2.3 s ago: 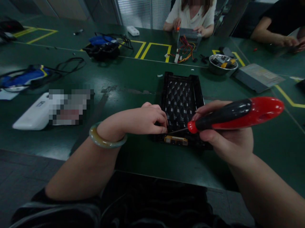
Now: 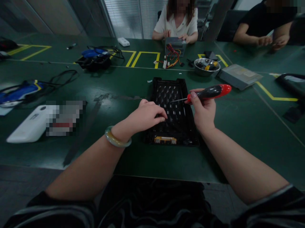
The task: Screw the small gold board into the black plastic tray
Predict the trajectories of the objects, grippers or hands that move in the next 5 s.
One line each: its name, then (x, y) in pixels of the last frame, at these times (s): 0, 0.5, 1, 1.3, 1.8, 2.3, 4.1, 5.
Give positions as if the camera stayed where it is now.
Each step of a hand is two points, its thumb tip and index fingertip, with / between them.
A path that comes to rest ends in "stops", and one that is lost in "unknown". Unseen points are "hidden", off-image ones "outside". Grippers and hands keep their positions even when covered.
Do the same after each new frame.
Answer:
red and black screwdriver: (206, 94) (206, 93) (206, 94) (206, 93) (207, 94) (258, 89) hidden (213, 91)
left hand: (164, 119)/(165, 119) (173, 131)/(173, 131) (176, 135)/(174, 135) (176, 135)/(174, 135) (170, 134)/(174, 137) stops
right hand: (191, 94)/(191, 92) (193, 93)/(192, 93) (192, 94)/(191, 93) (192, 94)/(191, 93) (192, 94)/(191, 93) (230, 94)/(222, 99) unknown

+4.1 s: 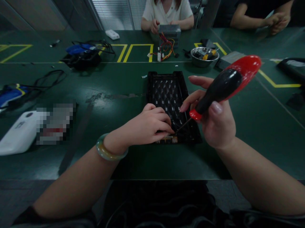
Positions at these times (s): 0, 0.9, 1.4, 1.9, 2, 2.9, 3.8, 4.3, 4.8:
red and black screwdriver: hidden (219, 81) (244, 83) (222, 86) stops
left hand: (170, 134)/(173, 134) (169, 134)/(173, 135) (170, 132)/(174, 133) (169, 116)/(171, 115) (174, 116)/(174, 116) (181, 125)/(184, 124) (182, 135)/(181, 135) (179, 132)/(177, 132) (181, 134)/(178, 133)

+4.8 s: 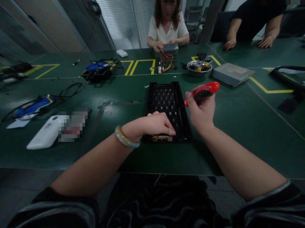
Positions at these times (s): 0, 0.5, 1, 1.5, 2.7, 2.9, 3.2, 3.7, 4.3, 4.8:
red and black screwdriver: (201, 94) (201, 94) (245, 85) (210, 99) (211, 99) (208, 99) (208, 100) (195, 104) (210, 95) (215, 88)
right hand: (187, 96)/(194, 92) (186, 96)/(194, 91) (226, 83)/(228, 82) (189, 103)/(194, 100) (186, 106)/(193, 100) (182, 109)/(193, 100) (189, 111)/(194, 99) (174, 121)/(189, 101) (189, 108)/(203, 92) (197, 98)/(211, 86)

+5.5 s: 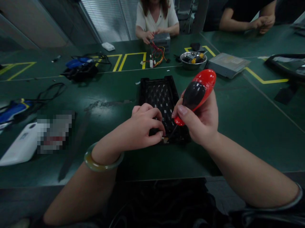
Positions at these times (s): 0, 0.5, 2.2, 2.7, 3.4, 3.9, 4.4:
red and black screwdriver: (193, 98) (191, 102) hidden hidden (217, 88) (231, 89) (233, 89)
left hand: (161, 134)/(163, 135) (162, 137)/(162, 139) (166, 138)/(165, 140) (166, 137)/(165, 139) (171, 139)/(174, 132) (169, 144)/(173, 136) (169, 139)/(171, 136)
right hand: (177, 110)/(186, 94) (173, 116)/(183, 101) unknown

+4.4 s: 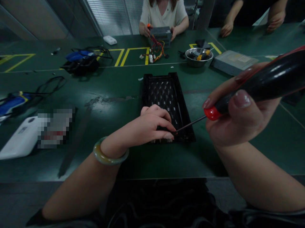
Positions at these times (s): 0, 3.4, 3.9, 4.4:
red and black screwdriver: (262, 84) (220, 82) stops
left hand: (173, 138)/(175, 135) (167, 133)/(166, 131) (174, 137)/(173, 133) (173, 136)/(172, 133)
right hand: (230, 96)/(258, 73) (202, 88)/(215, 81) (201, 89)/(215, 73) (201, 88)/(214, 72)

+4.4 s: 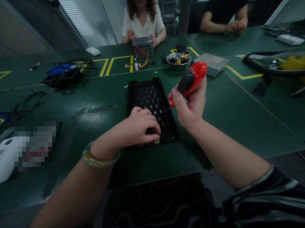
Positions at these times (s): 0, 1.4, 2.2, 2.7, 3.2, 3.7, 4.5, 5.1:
red and black screwdriver: (187, 84) (190, 98) (189, 97) (181, 95) (174, 97) (167, 99) (169, 101) (162, 98)
right hand: (173, 92)/(182, 76) (172, 113)/(174, 94) (170, 112)/(175, 92) (164, 110)/(172, 93) (159, 114)/(165, 91) (161, 111)/(159, 90) (155, 117)/(156, 97) (153, 115)/(152, 99)

